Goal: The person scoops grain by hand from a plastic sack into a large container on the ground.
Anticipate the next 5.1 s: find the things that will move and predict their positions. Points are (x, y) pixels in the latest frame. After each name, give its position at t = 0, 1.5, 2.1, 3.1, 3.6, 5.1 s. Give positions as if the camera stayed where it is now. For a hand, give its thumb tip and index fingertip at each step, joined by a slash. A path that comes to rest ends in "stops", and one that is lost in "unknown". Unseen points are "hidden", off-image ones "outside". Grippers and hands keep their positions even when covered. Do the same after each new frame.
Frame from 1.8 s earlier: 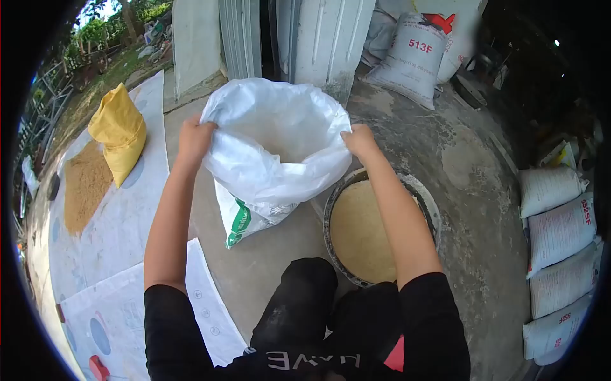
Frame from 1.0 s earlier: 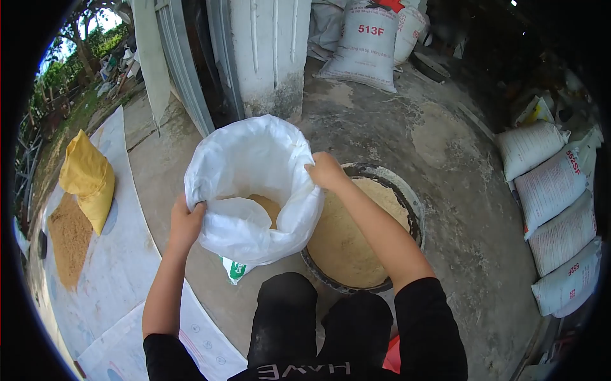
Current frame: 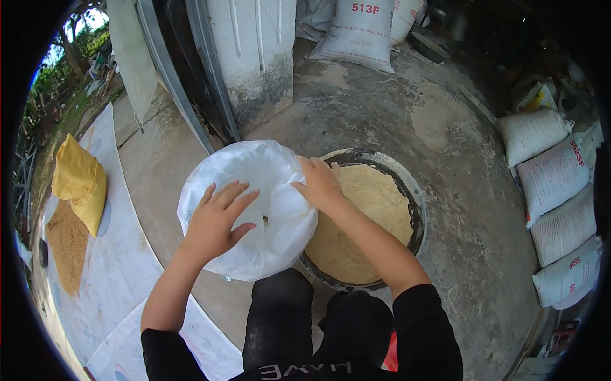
white woven plastic sack: (249, 210) (236, 195) (251, 196) (243, 212) stops
left hand: (242, 229)/(238, 180) (243, 250)/(244, 220) (289, 260)/(295, 247) (359, 215)/(356, 211) (336, 195)/(328, 185) (321, 205)/(321, 204)
right hand: (298, 185)/(303, 164) (246, 184)/(233, 178) (276, 180)/(270, 172) (375, 213)/(374, 212) (385, 184)/(390, 183) (319, 254)/(312, 249)

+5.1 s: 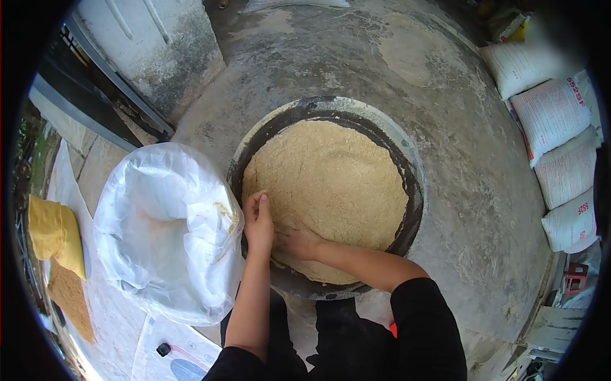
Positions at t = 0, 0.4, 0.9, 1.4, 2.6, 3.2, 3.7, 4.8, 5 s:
left hand: (265, 196)/(266, 193) (278, 184)/(273, 177) (308, 187)/(303, 176) (308, 196)/(307, 189) (159, 204)/(156, 197) (299, 204)/(294, 199) (259, 197)/(275, 190) (243, 214)/(197, 207) (222, 176)/(163, 184)
right hand: (287, 253)/(277, 248) (313, 201)/(308, 195) (325, 194)/(326, 187) (334, 187)/(323, 188) (170, 201)/(171, 205) (349, 199)/(335, 200) (322, 181)/(299, 183) (361, 180)/(350, 182) (363, 190)/(356, 190)

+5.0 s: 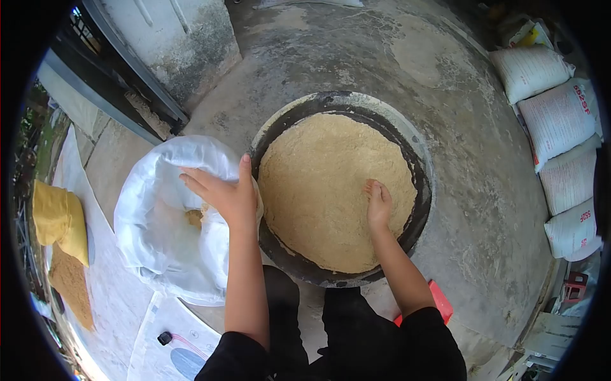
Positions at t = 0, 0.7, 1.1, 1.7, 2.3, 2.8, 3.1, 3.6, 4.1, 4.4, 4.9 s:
left hand: (245, 158)/(185, 163) (311, 151)/(277, 133) (316, 189)/(308, 180) (234, 172)/(255, 168) (214, 176)/(219, 166) (322, 193)/(313, 186) (315, 187)/(324, 188) (192, 181)/(211, 178) (243, 179)/(241, 168) (330, 196)/(324, 188) (314, 188)/(326, 188)
right hand: (375, 182)/(368, 182) (369, 171)/(364, 171) (352, 181)/(344, 181) (305, 147)/(276, 149) (243, 153)/(238, 152) (358, 186)/(346, 188) (351, 183)/(338, 185) (248, 147)/(226, 152) (272, 159)/(260, 159) (371, 191)/(359, 193) (354, 186)/(341, 187)

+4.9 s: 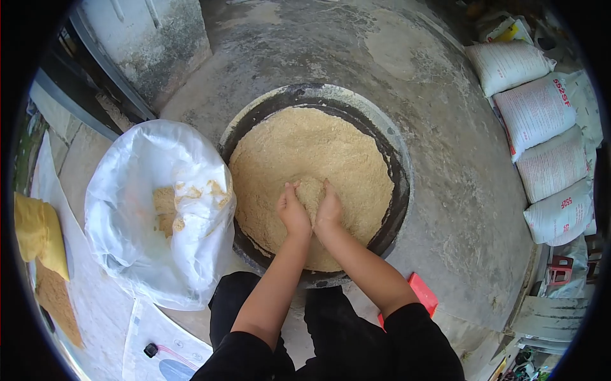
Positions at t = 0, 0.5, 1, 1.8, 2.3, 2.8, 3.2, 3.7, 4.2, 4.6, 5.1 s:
left hand: (286, 185)/(299, 184) (117, 210)/(138, 181) (195, 189)/(212, 175) (282, 189)/(296, 186) (115, 232)/(130, 201) (307, 203)/(301, 193) (303, 198)/(306, 198) (177, 189)/(193, 178) (144, 208)/(152, 199) (290, 203)/(288, 192) (291, 206)/(300, 202)
right hand: (328, 181)/(315, 183) (157, 158)/(145, 169) (276, 149)/(254, 157) (325, 188)/(309, 189) (138, 175)/(136, 187) (368, 191)/(361, 198) (327, 195)/(317, 201) (239, 154)/(221, 156) (146, 203)/(144, 199) (322, 180)/(316, 181) (321, 196)/(305, 200)

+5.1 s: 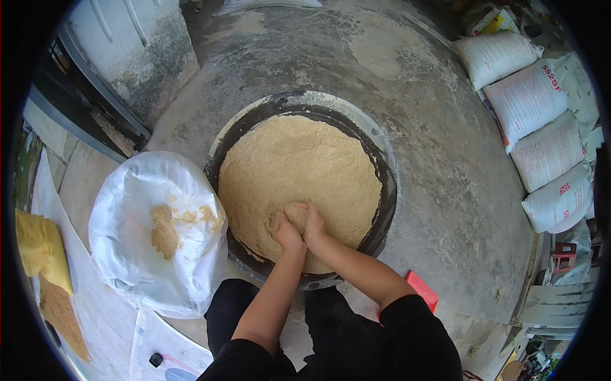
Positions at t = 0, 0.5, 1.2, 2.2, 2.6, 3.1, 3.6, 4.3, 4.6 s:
white woven plastic sack: (158, 234) (158, 234) (158, 234) (158, 234) (158, 234) (142, 216) (152, 209) stops
left hand: (281, 211)/(289, 208) (159, 205)/(169, 185) (265, 198)/(251, 184) (210, 196)/(225, 189) (123, 229)/(130, 216) (117, 223)/(113, 222) (163, 272)/(153, 239) (251, 224)/(243, 205) (241, 219)/(238, 211)
right hand: (309, 200)/(295, 205) (209, 161)/(185, 173) (314, 158)/(293, 165) (274, 171)/(258, 172) (145, 192)/(142, 202) (137, 172)/(140, 150) (160, 166)/(158, 149) (297, 132)/(312, 127) (243, 146)/(257, 147)

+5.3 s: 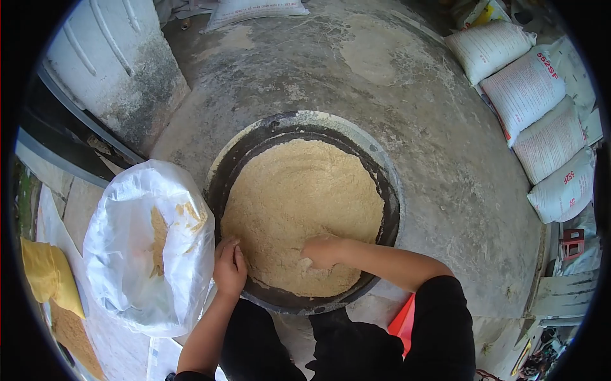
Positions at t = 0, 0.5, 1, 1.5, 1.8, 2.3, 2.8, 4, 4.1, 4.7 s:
left hand: (237, 249)/(237, 242) (236, 249)/(235, 242) (235, 250)/(235, 244) (235, 250)/(234, 244) (237, 250)/(236, 245) (253, 238)/(240, 220) (274, 203)/(281, 198) (206, 244)/(196, 226) (258, 237)/(250, 221) (278, 218)/(289, 216)
right hand: (306, 267)/(304, 258) (333, 184)/(340, 171) (326, 225)/(334, 227) (326, 283)/(308, 269) (305, 276)/(292, 279) (327, 193)/(332, 182) (306, 198)/(299, 196) (238, 211)/(234, 206) (290, 199)/(282, 197) (317, 208)/(306, 207)

